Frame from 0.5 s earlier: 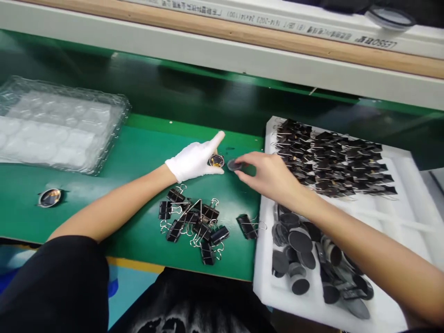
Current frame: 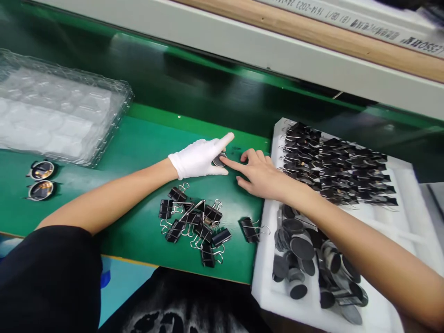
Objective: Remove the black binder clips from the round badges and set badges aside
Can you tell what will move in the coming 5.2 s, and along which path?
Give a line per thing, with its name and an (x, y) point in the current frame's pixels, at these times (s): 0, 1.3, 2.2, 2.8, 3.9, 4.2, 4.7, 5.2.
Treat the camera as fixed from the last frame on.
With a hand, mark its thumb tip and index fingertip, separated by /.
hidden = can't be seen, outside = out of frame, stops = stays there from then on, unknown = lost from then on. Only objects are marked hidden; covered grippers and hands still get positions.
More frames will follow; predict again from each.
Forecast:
round metal-rimmed badge: (219, 160) (217, 157) (224, 156) (220, 159) (216, 157) (220, 156) (230, 156) (236, 155)
dark grey round pad: (220, 159) (216, 156) (224, 155) (220, 158) (216, 156) (220, 155) (230, 155) (236, 154)
black binder clip: (248, 229) (231, 160) (234, 157) (228, 153) (208, 151) (212, 153) (221, 152) (231, 154)
black binder clip: (212, 214) (212, 214) (212, 214) (212, 214) (239, 160) (240, 159) (242, 157) (243, 156)
left hand: (243, 170)/(252, 136) (231, 161)/(248, 123) (239, 163)/(253, 126) (238, 171)/(255, 133) (231, 169)/(239, 143) (235, 165)/(233, 149) (245, 167)/(242, 150) (253, 167)/(249, 150)
right hand: (259, 174)/(243, 158) (259, 120)/(259, 126) (264, 122)/(260, 128) (257, 166)/(254, 166) (259, 141)/(267, 150) (262, 118)/(259, 124) (275, 124)/(267, 129) (273, 124)/(267, 129)

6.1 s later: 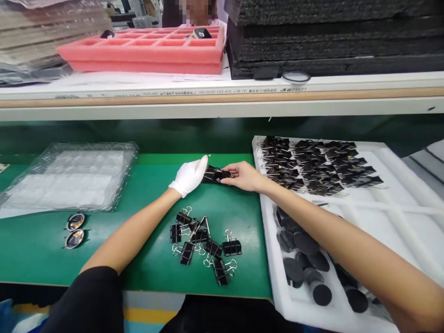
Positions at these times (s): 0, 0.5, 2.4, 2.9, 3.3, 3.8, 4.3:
round metal-rimmed badge: (216, 176) (229, 170) hidden hidden hidden hidden hidden
round metal-rimmed badge: (76, 221) (76, 221) (56, 251) (147, 227) (198, 184) (222, 174) (223, 172)
dark grey round pad: (216, 175) (229, 169) hidden hidden hidden hidden hidden
black binder clip: (210, 175) (222, 168) hidden hidden hidden hidden hidden
black binder clip: (223, 176) (235, 172) hidden hidden hidden hidden hidden
left hand: (226, 156)/(220, 176) (211, 152)/(224, 168) (110, 228)/(88, 218) (172, 218)/(170, 209) (218, 182)/(218, 164) (244, 177)/(240, 167) (246, 175)/(244, 160)
right hand: (238, 181)/(236, 174) (250, 182)/(247, 178) unknown

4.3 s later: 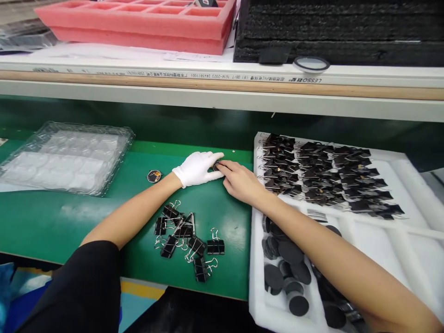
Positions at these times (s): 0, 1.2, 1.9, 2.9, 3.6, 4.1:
black binder clip: (189, 223) (189, 223) (230, 174) (229, 170) (233, 170) (235, 171)
left hand: (240, 172)/(240, 156) (238, 175)/(243, 154) (239, 171)/(242, 151) (238, 177)/(242, 155) (237, 176)/(243, 150) (244, 176)/(250, 149)
right hand: (245, 176)/(233, 166) (214, 220)/(209, 210) (249, 185)/(243, 176) (245, 138)/(251, 140) (251, 140)/(254, 140) (254, 141)/(255, 139)

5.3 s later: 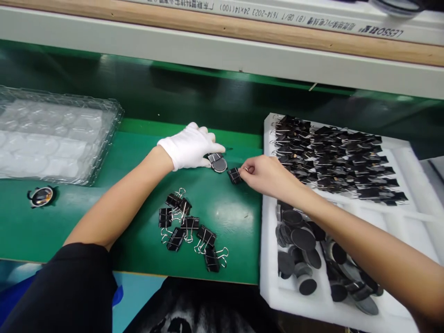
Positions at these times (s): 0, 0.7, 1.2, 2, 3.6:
round metal-rimmed badge: (219, 165) (217, 156) (226, 158) (223, 147) (383, 125)
dark grey round pad: (219, 164) (217, 155) (226, 157) (223, 146) (385, 124)
black binder clip: (212, 157) (208, 154) (217, 156) (215, 146) (377, 123)
black binder clip: (235, 175) (233, 161) (235, 158) (231, 147) (400, 125)
left hand: (230, 164)/(239, 153) (228, 159)/(225, 150) (237, 164)/(233, 153) (243, 136)/(233, 150) (250, 130)/(235, 155)
right hand: (261, 171)/(261, 178) (239, 122)/(242, 127) (259, 121)/(251, 125) (257, 111)/(245, 132) outside/(438, 133)

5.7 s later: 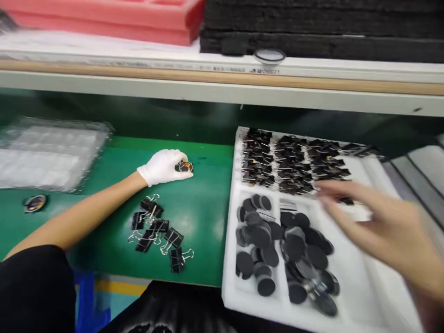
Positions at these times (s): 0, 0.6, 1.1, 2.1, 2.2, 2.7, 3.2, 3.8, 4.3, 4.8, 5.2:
round metal-rimmed badge: (185, 166) (198, 173) (195, 176) (195, 174) (194, 173) (191, 171) (190, 170) (192, 167) (193, 166) (191, 162) (190, 159)
dark grey round pad: hidden hidden (199, 174) (198, 173) (197, 172) (195, 171) (194, 169) (195, 167) (196, 166) (193, 162) (191, 158)
black binder clip: (173, 238) (173, 238) (173, 238) (187, 203) (198, 188) (206, 174) (207, 171) (206, 168) (205, 167) (194, 163) (185, 160)
black binder clip: (160, 226) (160, 226) (160, 226) (160, 226) (160, 226) (160, 226) (160, 226) (160, 226) (160, 226) (160, 226) (168, 210)
left hand: (210, 174)/(204, 164) (219, 179)/(219, 163) (213, 176)/(222, 156) (217, 175)/(217, 164) (215, 175)/(218, 162) (212, 175)/(212, 164) (212, 174)/(211, 165) (214, 174)/(215, 166) (216, 174)/(215, 167) (212, 165)/(214, 158) (209, 167)/(218, 156)

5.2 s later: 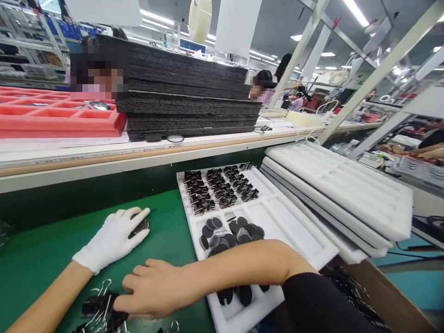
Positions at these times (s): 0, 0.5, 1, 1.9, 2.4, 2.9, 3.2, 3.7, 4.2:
round metal-rimmed badge: (141, 227) (147, 220) (139, 230) (150, 216) (150, 218) (150, 218) (147, 230) (156, 230) (150, 222)
dark grey round pad: (141, 226) (147, 219) (139, 229) (150, 215) (150, 217) (150, 217) (147, 229) (156, 229) (150, 221)
black binder clip: (133, 231) (138, 220) (128, 234) (139, 218) (139, 220) (138, 221) (136, 234) (148, 234) (140, 225)
black binder clip: (119, 313) (159, 234) (152, 234) (162, 214) (162, 216) (163, 215) (160, 224) (161, 227) (154, 220)
left hand: (165, 226)/(171, 211) (162, 220)/(159, 213) (165, 226)/(162, 214) (161, 223)/(158, 219) (161, 225)/(160, 217) (161, 224)/(159, 221) (168, 229)/(160, 222) (178, 229)/(167, 221) (167, 215)/(163, 210)
right hand: (143, 315)/(144, 303) (184, 236)/(183, 234) (176, 235)/(182, 217) (178, 221)/(173, 217) (151, 197)/(166, 190) (162, 193)/(172, 186) (176, 190)/(176, 189) (177, 191)/(177, 192) (169, 184)/(171, 192)

